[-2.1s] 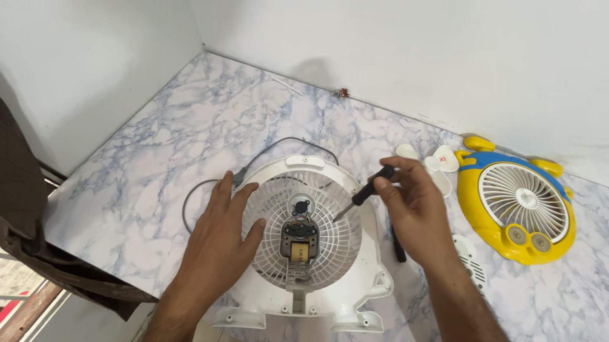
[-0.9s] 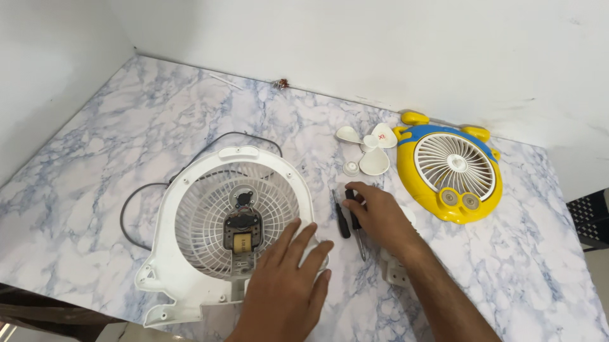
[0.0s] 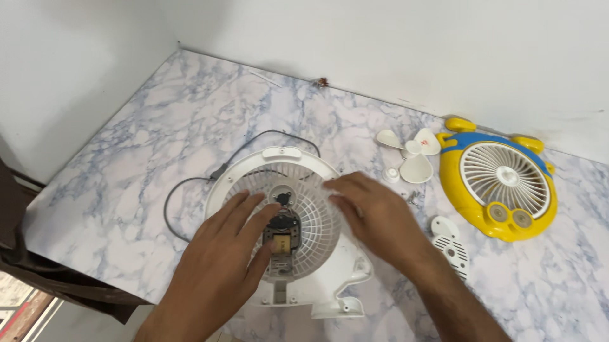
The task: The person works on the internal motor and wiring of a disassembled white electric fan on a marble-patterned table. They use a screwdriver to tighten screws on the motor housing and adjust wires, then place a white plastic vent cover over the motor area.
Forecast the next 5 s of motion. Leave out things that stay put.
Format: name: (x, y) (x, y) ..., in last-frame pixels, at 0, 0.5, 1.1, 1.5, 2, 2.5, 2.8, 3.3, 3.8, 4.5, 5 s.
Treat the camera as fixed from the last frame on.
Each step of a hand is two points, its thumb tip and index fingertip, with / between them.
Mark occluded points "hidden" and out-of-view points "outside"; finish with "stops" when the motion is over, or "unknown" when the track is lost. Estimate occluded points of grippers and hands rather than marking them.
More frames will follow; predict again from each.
white plastic vent cover: (450, 253) (450, 253) (450, 253) (450, 253) (450, 253) (450, 253) (450, 253) (450, 253) (450, 253) (453, 259) (418, 239)
left hand: (270, 249)/(272, 208) (273, 257)/(270, 213) (273, 251)/(266, 226) (271, 251)/(266, 224) (269, 255)/(270, 221) (266, 250)/(266, 221) (271, 253)/(267, 207) (305, 242)/(307, 204) (405, 327)/(406, 289) (428, 312)/(421, 263) (382, 304)/(393, 254)
right hand: (332, 204)/(325, 190) (287, 218)/(281, 214) (294, 221)/(281, 215) (284, 222)/(281, 211) (286, 220)/(281, 212) (283, 218)/(278, 210) (298, 203)/(296, 196) (382, 199)/(379, 189) (472, 245)/(437, 215) (455, 295)/(464, 231) (430, 290)/(429, 191)

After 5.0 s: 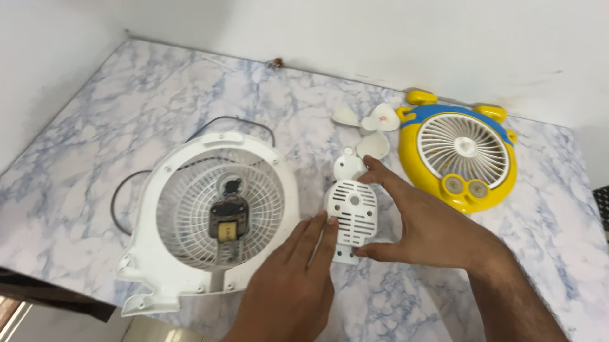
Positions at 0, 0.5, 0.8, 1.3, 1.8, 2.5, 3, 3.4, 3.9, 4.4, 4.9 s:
white plastic vent cover: (351, 206) (260, 189) (248, 178) (249, 173) (252, 172) (252, 174) (253, 171) (249, 171) (251, 175) (295, 158) (330, 172)
left hand: (320, 274)/(327, 223) (186, 214)/(191, 179) (201, 234)/(216, 226) (214, 256)/(242, 244) (226, 244)/(230, 246) (235, 249)/(230, 240) (234, 237)/(226, 237) (239, 242)/(231, 239) (241, 244)/(236, 215) (209, 216)/(215, 183) (224, 240)/(237, 190)
right hand: (366, 256)/(366, 159) (274, 232)/(275, 138) (258, 216)/(259, 142) (259, 207)/(259, 141) (259, 202)/(260, 143) (258, 205)/(263, 146) (255, 202)/(262, 143) (254, 205)/(256, 148) (258, 207)/(260, 151) (305, 195)/(301, 132) (327, 201)/(336, 145)

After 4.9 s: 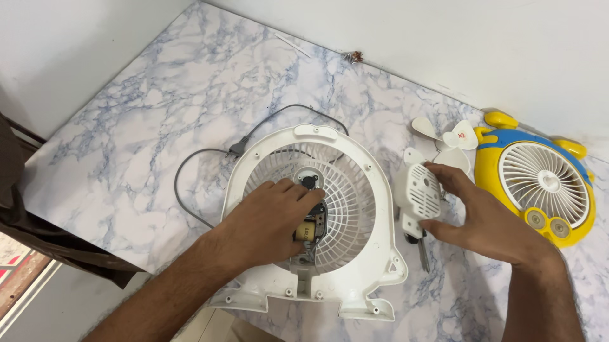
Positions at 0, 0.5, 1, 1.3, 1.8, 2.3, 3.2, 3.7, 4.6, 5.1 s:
white plastic vent cover: (420, 192) (394, 209) (393, 214) (394, 207) stops
fan motor with yellow coil: (308, 223) (308, 224) (308, 222) (305, 213) (301, 200) stops
left hand: (298, 247)/(318, 195) (296, 248)/(324, 192) (299, 243)/(312, 210) (296, 235)/(313, 204) (297, 223)/(314, 181) (298, 226)/(314, 183) (296, 225)/(312, 186) (301, 221)/(311, 188) (299, 221)/(314, 184) (296, 224)/(312, 187)
right hand: (417, 224)/(426, 164) (390, 241)/(389, 179) (388, 243)/(382, 174) (408, 210)/(406, 187) (344, 255)/(329, 243) (337, 254)/(315, 239) (305, 262)/(309, 253) (305, 256)/(309, 251) (309, 252)/(316, 257) (328, 262)/(308, 261)

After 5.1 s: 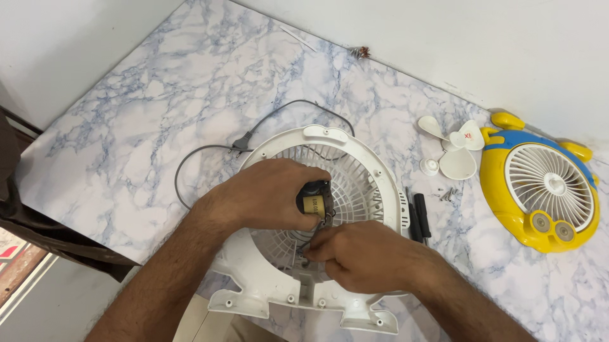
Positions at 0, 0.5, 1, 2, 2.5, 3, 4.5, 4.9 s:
fan motor with yellow coil: (314, 200) (314, 216) (317, 229) stops
left hand: (304, 222)/(320, 185) (307, 236)/(325, 201) (309, 250)/(326, 214) (310, 254)/(319, 213) (313, 258)/(344, 179) (310, 259)/(334, 189) (310, 253)/(332, 192) (310, 257)/(322, 215)
right hand: (334, 260)/(313, 259) (341, 274)/(319, 262) (399, 257)/(355, 236) (370, 242)/(342, 217) (335, 261)/(330, 214) (329, 258)/(330, 211) (365, 245)/(329, 229) (352, 239)/(333, 231)

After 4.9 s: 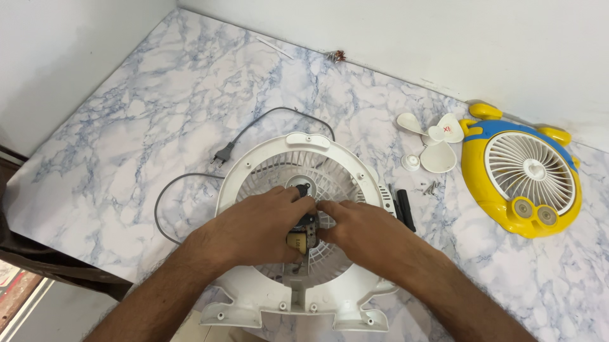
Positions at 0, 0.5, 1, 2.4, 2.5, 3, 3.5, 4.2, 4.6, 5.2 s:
fan motor with yellow coil: (301, 234) (301, 232) (303, 233) (304, 222) (303, 222) (300, 224) (303, 221) (298, 228) (304, 229) (304, 230)
left hand: (297, 260)/(308, 217) (298, 260)/(304, 208) (304, 267)/(313, 208) (271, 218)/(276, 212) (272, 222)/(273, 217) (269, 222)/(272, 217) (278, 226)/(294, 172) (295, 250)/(316, 166) (292, 250)/(303, 207) (290, 250)/(306, 206)
right hand: (339, 238)/(321, 232) (319, 246)/(315, 202) (314, 263)/(316, 207) (314, 248)/(314, 207) (313, 246)/(309, 207) (307, 249)/(303, 204) (309, 248)/(314, 194) (314, 234)/(309, 214) (346, 233)/(324, 220) (346, 242)/(318, 232)

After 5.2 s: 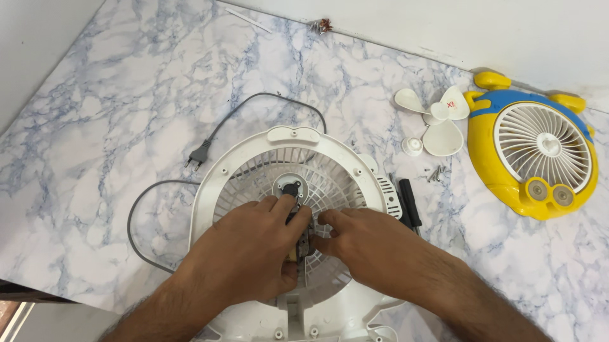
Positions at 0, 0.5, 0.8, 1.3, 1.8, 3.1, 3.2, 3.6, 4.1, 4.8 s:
right hand: (347, 252)/(315, 241) (342, 254)/(315, 244) (342, 256)/(320, 244) (352, 247)/(326, 233) (345, 253)/(319, 235) (340, 246)/(312, 228) (342, 248)/(316, 227) (336, 250)/(315, 240) (346, 243)/(321, 227) (329, 258)/(327, 235)

